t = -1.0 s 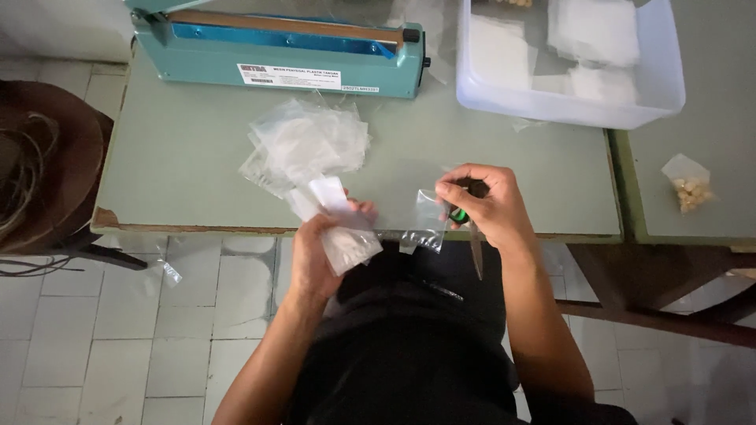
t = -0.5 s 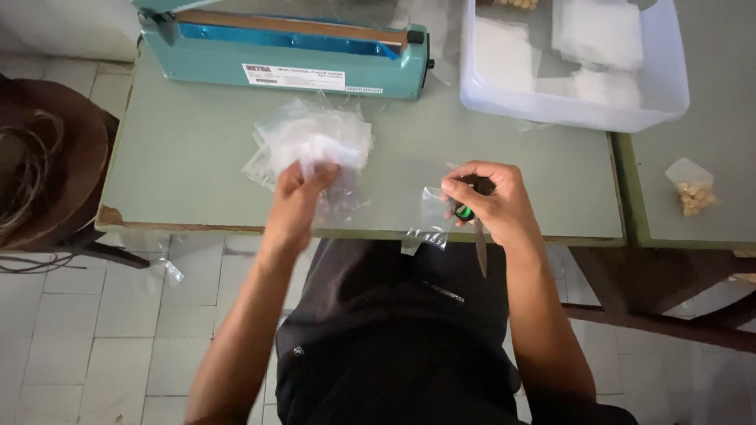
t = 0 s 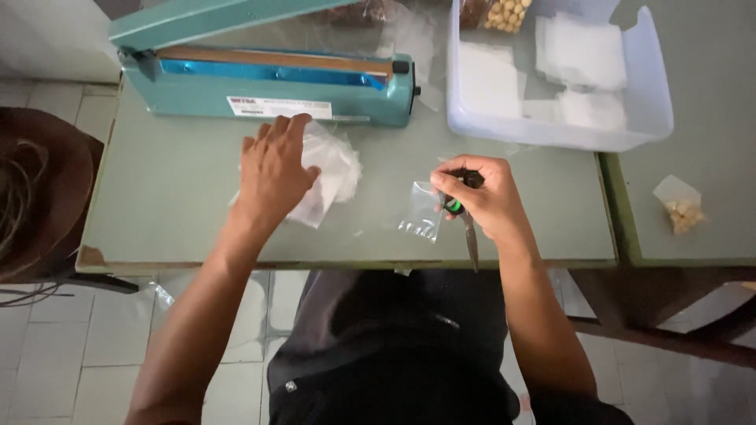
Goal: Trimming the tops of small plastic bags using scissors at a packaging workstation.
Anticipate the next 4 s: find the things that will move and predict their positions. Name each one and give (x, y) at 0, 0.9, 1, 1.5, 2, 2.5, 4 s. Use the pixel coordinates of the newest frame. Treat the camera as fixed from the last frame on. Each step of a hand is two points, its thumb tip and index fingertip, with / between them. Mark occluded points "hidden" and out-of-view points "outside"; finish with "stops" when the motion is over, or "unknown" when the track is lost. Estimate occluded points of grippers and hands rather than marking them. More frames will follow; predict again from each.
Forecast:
black and green scissors: (464, 214) (501, 25) (501, 34) (482, 47) (391, 83) (394, 88) (469, 89)
small clear plastic bag: (423, 211) (392, 121) (388, 125) (390, 143) (387, 139) (375, 145) (384, 126)
left hand: (312, 173)/(306, 121) (395, 105)/(396, 100) (396, 112)/(397, 102) (406, 126)/(407, 124) (386, 93)/(395, 116) (379, 99)/(381, 99) (383, 92)/(371, 90)
right hand: (433, 179)/(434, 182) outside outside outside (393, 55)/(390, 46) (393, 68)/(395, 50) (471, 39)/(464, 15)

